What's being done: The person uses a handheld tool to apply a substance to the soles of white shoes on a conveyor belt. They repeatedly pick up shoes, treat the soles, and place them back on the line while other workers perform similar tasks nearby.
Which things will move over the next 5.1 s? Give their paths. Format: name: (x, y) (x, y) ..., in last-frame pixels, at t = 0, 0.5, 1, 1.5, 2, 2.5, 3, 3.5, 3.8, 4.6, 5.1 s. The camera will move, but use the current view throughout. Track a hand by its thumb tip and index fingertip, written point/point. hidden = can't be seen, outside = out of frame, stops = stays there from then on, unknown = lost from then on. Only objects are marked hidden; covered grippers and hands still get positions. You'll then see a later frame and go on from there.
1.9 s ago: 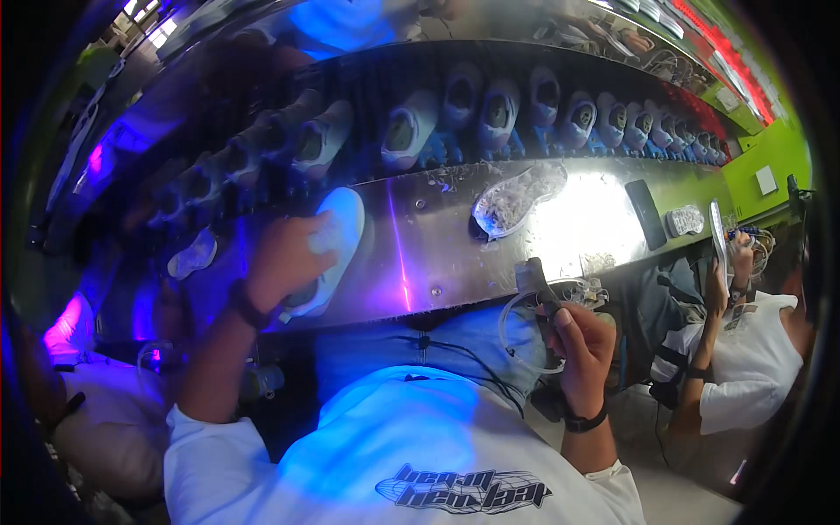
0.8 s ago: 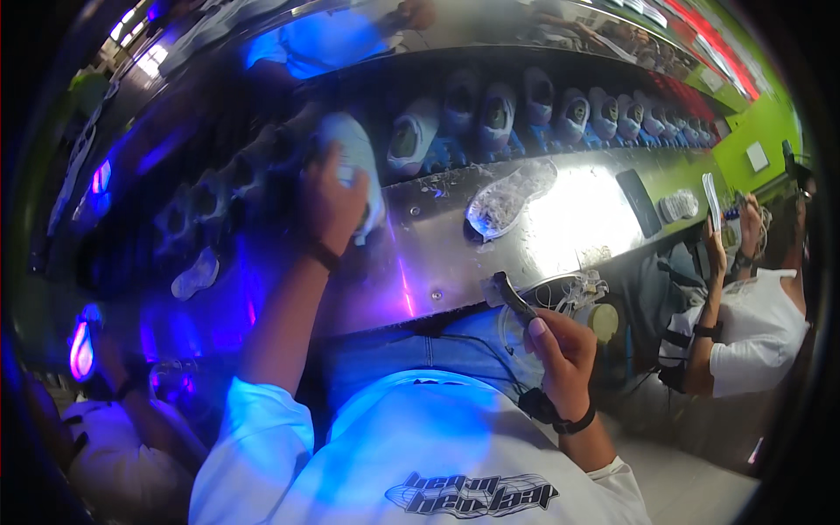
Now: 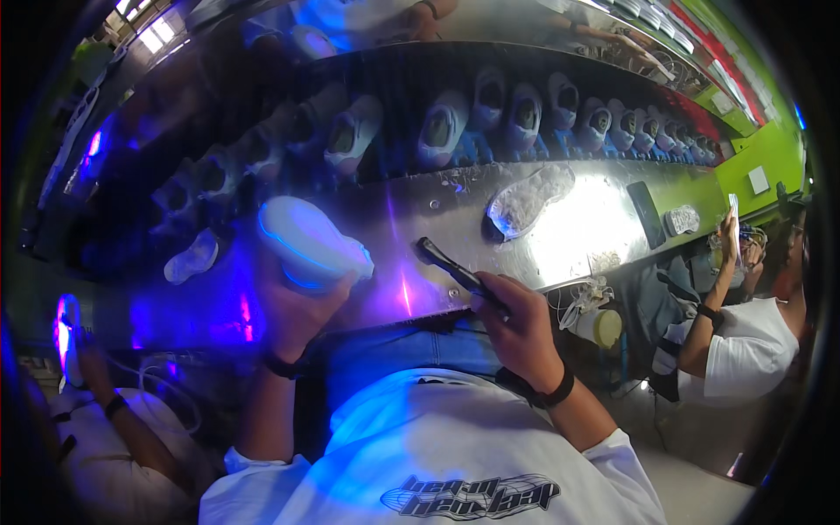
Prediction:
black applicator brush with hose: (457, 272) (414, 279) (400, 310) (393, 316) (412, 340) (442, 296) (406, 259) (400, 274) (412, 275) (429, 256) (439, 309)
white shoe: (312, 247) (350, 334) (354, 341) (349, 340) (355, 328) (388, 286) (360, 251) (344, 233) (333, 232) (379, 296) (364, 278)
left hand: (349, 279)/(307, 227) (368, 347)/(344, 298) (375, 353)/(347, 318) (363, 349)/(343, 315) (372, 337)/(351, 290) (379, 300)/(366, 242) (365, 278)/(357, 230) (353, 279)/(345, 231) (346, 272)/(315, 209) (370, 317)/(363, 254) (344, 277)/(342, 234)
right hand: (473, 301)/(476, 282) (431, 292)/(433, 297) (421, 316)/(421, 319) (420, 324)/(418, 325) (438, 352)/(431, 344) (474, 313)/(470, 292) (431, 274)/(424, 257) (417, 288)/(415, 275) (425, 291)/(427, 283) (454, 278)/(454, 266) (470, 320)/(466, 305)

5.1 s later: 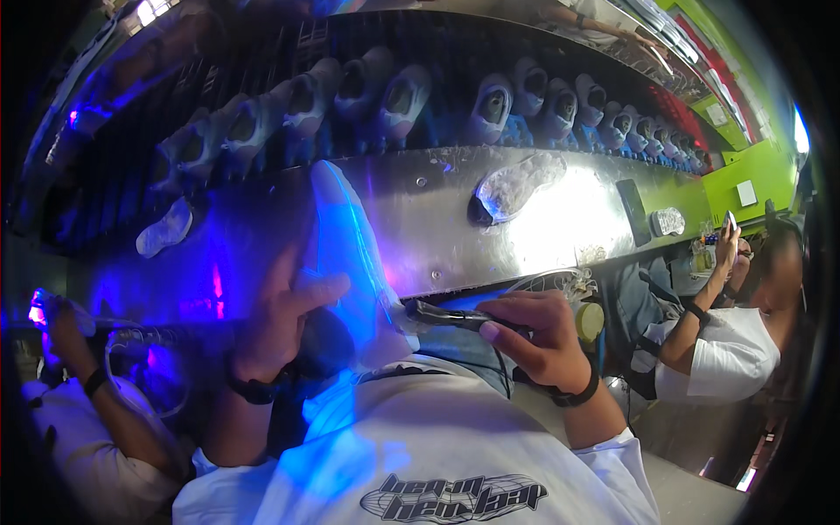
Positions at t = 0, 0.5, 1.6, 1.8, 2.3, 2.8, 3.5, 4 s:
black applicator brush with hose: (449, 315) (465, 280) (482, 260) (485, 263) (523, 245) (552, 251) (542, 260) (469, 265)
white shoe: (354, 269) (361, 267) (396, 263) (395, 272) (458, 217) (501, 75) stops
white shoe: (360, 81) (360, 81) (360, 81) (360, 81) (360, 81) (359, 89) (358, 101) (322, 182)
left hand: (339, 275)/(333, 218) (326, 281)/(328, 233) (383, 289)/(413, 289) (378, 289)/(411, 290) (413, 195)/(439, 198) (508, 73)/(495, 55) (370, 54)/(359, 48) (333, 203)/(312, 150)
right hand: (486, 330)/(480, 311) (513, 299)/(512, 276) (509, 272)/(505, 253) (511, 277)/(507, 263) (543, 266)/(538, 261) (564, 264)/(552, 270) (552, 278)/(543, 284) (487, 295)/(489, 288)

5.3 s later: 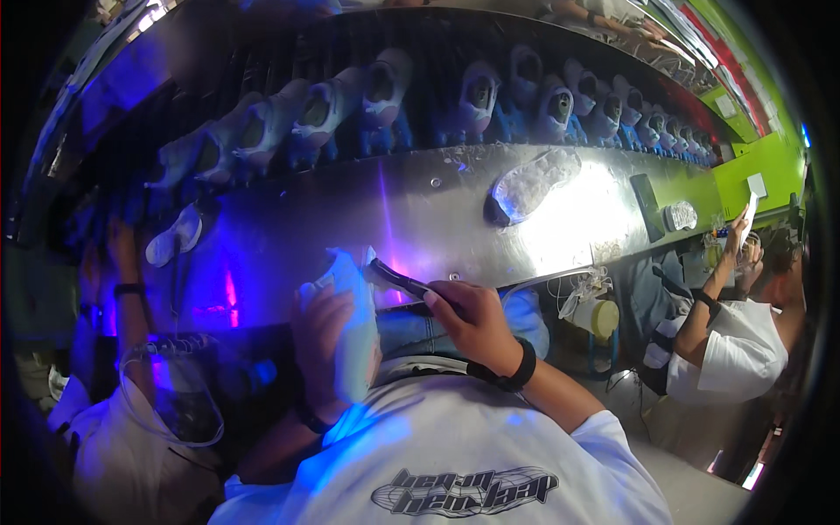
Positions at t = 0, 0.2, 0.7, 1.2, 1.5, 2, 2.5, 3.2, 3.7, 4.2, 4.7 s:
black applicator brush with hose: (404, 282) (407, 314) (431, 339) (462, 308) (449, 284) (404, 252) (413, 265) (454, 289) (470, 313) (511, 333) (540, 286)
white shoe: (352, 325) (351, 326) (368, 314) (394, 286) (386, 262) (342, 218) (323, 202) (380, 310) (384, 303) (387, 296) (425, 293)
left hand: (370, 333)/(352, 306) (368, 332)/(352, 305) (388, 330)/(367, 276) (390, 300)/(379, 241) (382, 287)/(377, 226) (367, 261)/(359, 222) (346, 262)/(326, 195) (379, 340)/(344, 227) (373, 325)/(354, 242) (360, 283)/(343, 220) (411, 369)/(369, 248)
right hand: (431, 303)/(429, 300) (433, 325)/(431, 325) (460, 356)/(452, 342) (491, 334)/(490, 317) (492, 301)/(488, 277) (434, 268)/(425, 250) (435, 282)/(435, 266) (490, 307)/(481, 291) (513, 328)/(503, 308) (559, 345)/(555, 323) (597, 299)/(598, 271)

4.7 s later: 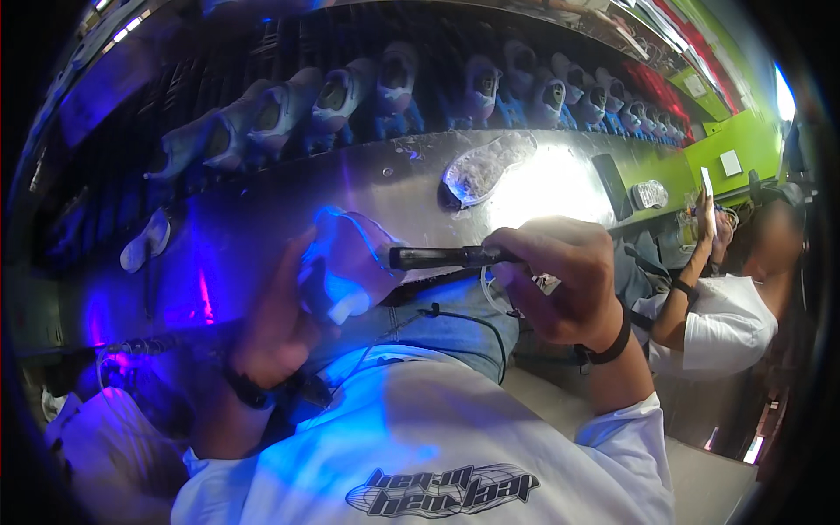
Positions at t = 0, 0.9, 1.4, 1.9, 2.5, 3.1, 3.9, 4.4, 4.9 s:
black applicator brush with hose: (444, 257) (457, 245) (482, 238) (528, 234) (519, 243) (490, 256) (356, 258) (350, 289) (356, 322)
white shoe: (348, 262) (378, 262) (434, 216) (479, 64) stops
white shoe: (337, 97) (337, 97) (337, 97) (342, 97) (348, 98) (339, 156) (311, 317) stops
left hand: (345, 327)/(317, 229) (313, 266)/(370, 284) (355, 213)/(374, 202) (476, 70)/(456, 37) (377, 90)/(363, 75) (338, 152)/(325, 120) (322, 337)/(298, 301) (320, 337)/(294, 308) (322, 336)/(297, 298)
right hand: (504, 271)/(499, 245) (485, 260)/(478, 248) (500, 261)/(499, 252) (537, 256)/(530, 255) (528, 260)/(522, 262) (502, 282)/(497, 283) (376, 270)/(381, 281) (371, 300)/(375, 298) (383, 334)/(382, 332)

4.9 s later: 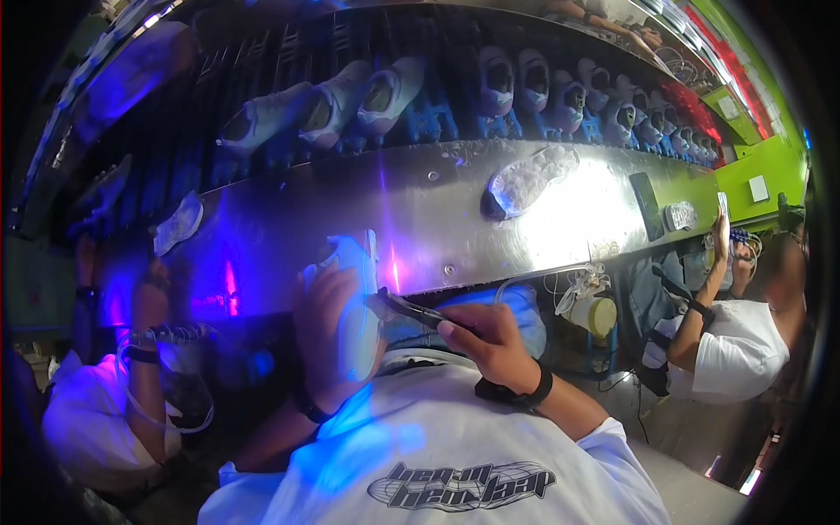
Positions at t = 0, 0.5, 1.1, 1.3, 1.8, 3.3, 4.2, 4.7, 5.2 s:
black applicator brush with hose: (412, 311) (460, 309) (452, 246) (431, 237) (418, 252) (464, 313) (521, 278) (522, 251) (514, 248)
white shoe: (354, 308) (396, 279) (390, 227) (373, 213) (350, 198) (376, 291) (400, 279) (399, 267) (407, 281)
left hand: (372, 324)/(358, 278) (399, 294)/(385, 234) (390, 258)/(390, 200) (388, 252)/(381, 191) (363, 244)/(353, 198) (363, 300)/(345, 233) (376, 325)/(373, 238) (367, 282)/(415, 294) (378, 278)/(430, 297)
right hand: (440, 325)/(435, 325) (480, 330)/(477, 309) (478, 264)/(473, 242) (455, 257)/(448, 236) (438, 268)/(436, 254) (502, 329)/(494, 312) (576, 299)/(574, 270) (570, 267)/(562, 239) (543, 268)/(533, 254)

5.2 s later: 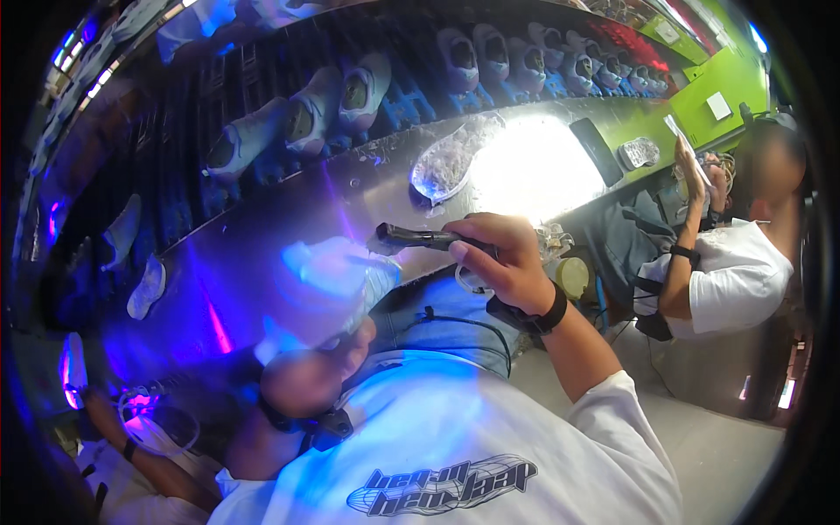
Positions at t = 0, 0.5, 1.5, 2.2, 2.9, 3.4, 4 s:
black applicator brush with hose: (420, 239) (440, 238) (504, 221) (488, 244) (357, 269) (332, 291) (330, 327)
white shoe: (328, 289) (366, 249) (439, 76) stops
white shoe: (310, 113) (310, 113) (318, 116) (303, 148) (306, 300) (312, 339) (310, 343)
left hand: (302, 292)/(354, 298) (326, 235)/(351, 221) (346, 92)/(334, 73) (245, 162)/(256, 142) (305, 330)/(271, 287) (313, 361)/(277, 331) (304, 359)/(282, 335)
right hand: (451, 252)/(444, 239) (474, 257)/(472, 250) (519, 243)/(506, 247) (500, 266)/(489, 267) (379, 287)/(387, 290) (351, 302)/(356, 304) (353, 335)/(372, 347)

